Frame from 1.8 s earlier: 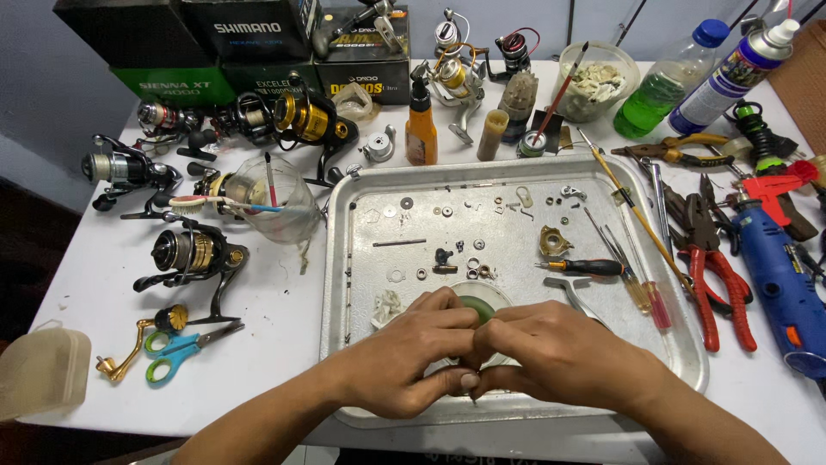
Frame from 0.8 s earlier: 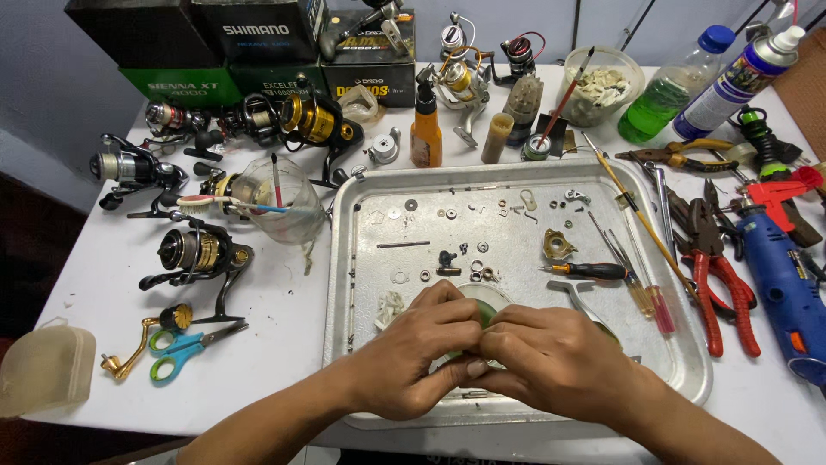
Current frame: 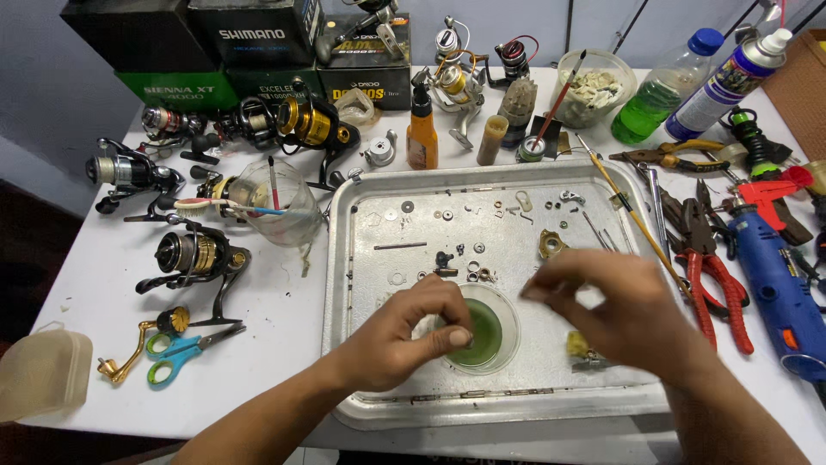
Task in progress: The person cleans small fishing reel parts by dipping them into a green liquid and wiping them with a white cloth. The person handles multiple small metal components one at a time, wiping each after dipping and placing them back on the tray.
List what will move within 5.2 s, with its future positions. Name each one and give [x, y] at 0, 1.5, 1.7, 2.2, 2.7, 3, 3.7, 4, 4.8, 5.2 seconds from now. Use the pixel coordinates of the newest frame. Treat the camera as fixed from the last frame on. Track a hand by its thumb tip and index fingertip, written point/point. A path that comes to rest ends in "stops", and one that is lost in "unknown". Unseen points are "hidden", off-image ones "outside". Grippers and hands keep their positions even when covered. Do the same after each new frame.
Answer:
small metal ball bearing: hidden hidden [483, 302] [483, 327] [484, 319] [484, 320] [486, 312] [491, 317] [485, 314] [463, 303]
left hand: [468, 334]/[460, 343] [487, 324]/[478, 319] [481, 298]/[481, 297] [478, 332]/[481, 335] [479, 315]/[486, 316] [480, 323]/[493, 316] [479, 318]/[486, 313] [481, 320]/[486, 318] [479, 312]/[480, 314] [463, 312]/[462, 302]
right hand: [535, 299]/[535, 286] [523, 274]/[531, 250] [486, 332]/[494, 299] [493, 328]/[485, 322] [477, 324]/[486, 309] [482, 323]/[487, 311] [498, 319]/[498, 307] [500, 314]/[497, 315] [484, 325]/[486, 305] [478, 338]/[473, 304]

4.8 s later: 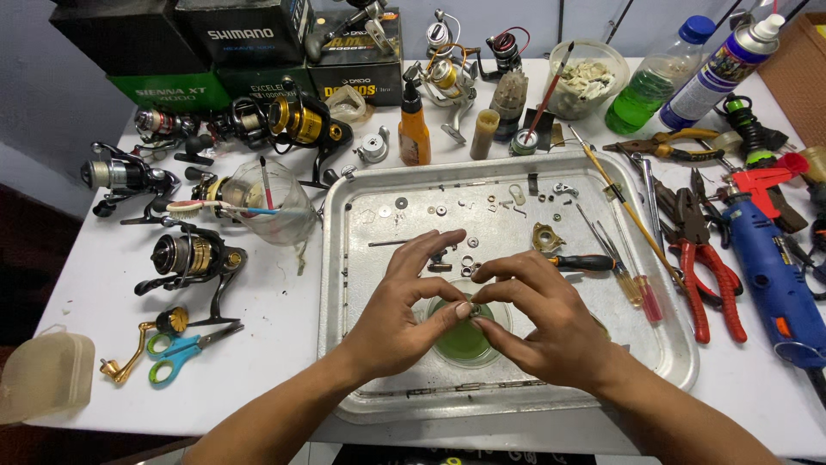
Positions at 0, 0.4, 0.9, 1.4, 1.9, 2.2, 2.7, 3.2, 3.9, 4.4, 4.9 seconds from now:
small metal ball bearing: [475, 310] [453, 300] [446, 305] [450, 311] stops
left hand: [469, 309]/[470, 310] [453, 308]/[452, 299] [440, 314]/[443, 302] [452, 319]/[456, 307] [452, 318]/[454, 307] [449, 317]/[454, 306] [451, 317]/[454, 304] [448, 320]/[449, 313] [453, 320]/[452, 313] [447, 320]/[449, 311] [446, 318]/[449, 311]
right hand: [474, 321]/[476, 301] [468, 334]/[461, 301] [502, 344]/[475, 317] [498, 339]/[463, 310] [496, 335]/[460, 310] [496, 336]/[457, 311] [496, 334]/[460, 301] [516, 335]/[483, 311] [504, 335]/[470, 299] [516, 339]/[480, 312] [504, 344]/[466, 305]

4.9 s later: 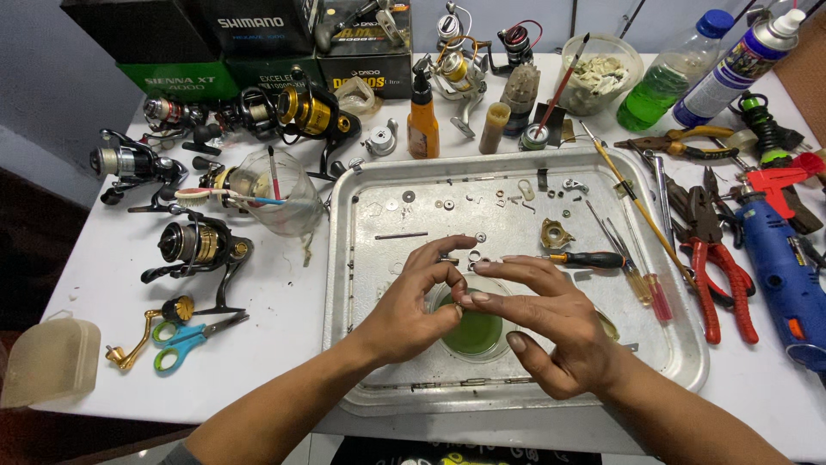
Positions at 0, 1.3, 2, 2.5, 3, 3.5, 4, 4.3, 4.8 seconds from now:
small metal ball bearing: [461, 305] [460, 303] [462, 303] [461, 304] [461, 304] [461, 304] [467, 295] [476, 295] [474, 296]
left hand: [455, 312]/[458, 304] [451, 312]/[459, 303] [455, 313]/[458, 305] [454, 311]/[458, 305] [457, 310]/[458, 305] [455, 312]/[459, 304] [476, 301]/[468, 300] [476, 302]/[470, 293] [451, 271]/[449, 254]
right hand: [515, 339]/[476, 298] [515, 337]/[477, 296] [516, 335]/[478, 299] [517, 338]/[480, 296] [517, 335]/[480, 297] [520, 332]/[482, 300] [476, 306]/[472, 293] [478, 296]/[479, 289] [470, 307]/[470, 301]

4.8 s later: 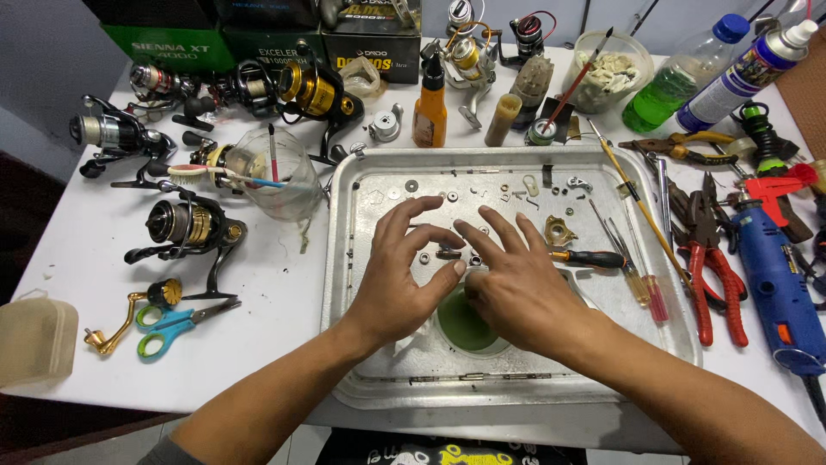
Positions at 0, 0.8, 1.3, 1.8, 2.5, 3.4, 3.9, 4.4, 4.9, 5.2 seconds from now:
small metal ball bearing: [483, 291] [480, 293] [467, 293] [469, 296] stops
left hand: [461, 265]/[460, 246] [478, 303]/[474, 290] [465, 301]/[464, 292] [464, 306]/[467, 295] stops
right hand: [473, 301]/[473, 295] [492, 296]/[489, 289] [516, 325]/[484, 301] [527, 320]/[487, 301] [536, 320]/[490, 298] [543, 315]/[491, 296] [531, 320]/[496, 295] [534, 316]/[496, 292] [494, 306]/[492, 287] [490, 310]/[493, 294]

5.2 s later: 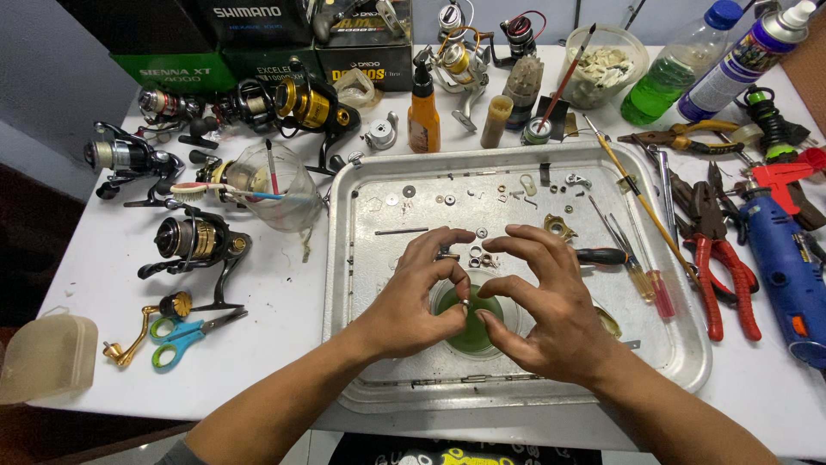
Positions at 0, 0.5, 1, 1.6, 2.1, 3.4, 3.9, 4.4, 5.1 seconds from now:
crumpled white cloth: hidden hidden [405, 339] [405, 339] [405, 339] [412, 233] [434, 252] [426, 264] [423, 259]
small metal ball bearing: [465, 302] [494, 288] [502, 271] [510, 225] [510, 223] hidden hidden hidden hidden
left hand: [460, 313]/[461, 302] [469, 281]/[471, 277] [455, 263]/[451, 259] [448, 258]/[441, 259] [434, 271]/[427, 250] [426, 257]/[422, 221] [443, 262]/[438, 242] [432, 266]/[436, 267] [442, 268]/[444, 267]
right hand: [482, 311]/[484, 295] [496, 293]/[498, 284] [505, 279]/[511, 265] [520, 221]/[520, 216] [523, 208]/[522, 194] [428, 239]/[434, 228] [457, 273]/[452, 240] [445, 280]/[442, 263] [450, 285]/[452, 262]

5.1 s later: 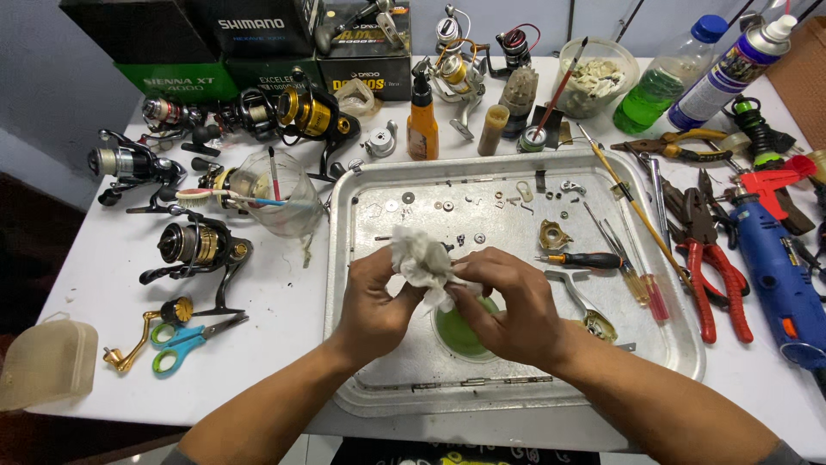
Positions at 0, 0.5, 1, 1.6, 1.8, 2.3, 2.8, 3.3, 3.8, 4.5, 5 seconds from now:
crumpled white cloth: [422, 264] [434, 253] [434, 246] [439, 257] [438, 262] [431, 263] [435, 246] [432, 249] [436, 247] [430, 253] [430, 254]
left hand: [441, 272]/[443, 271] [437, 265]/[447, 252] [438, 262]/[445, 243] [443, 266]/[453, 243] [438, 266]/[450, 248] [439, 270]/[445, 260] [453, 280]/[443, 269] [440, 263]/[441, 266] [442, 265]/[455, 261] [450, 277]/[458, 260] [431, 243]/[450, 262]
right hand: [449, 288]/[451, 265] [445, 273]/[453, 252] [446, 278]/[454, 273] [442, 283]/[455, 276] [444, 288]/[444, 281] [450, 277]/[444, 265] [457, 266]/[449, 254] [456, 269]/[452, 256] [455, 265]/[454, 258] [440, 285]/[447, 270] [451, 271]/[446, 273]

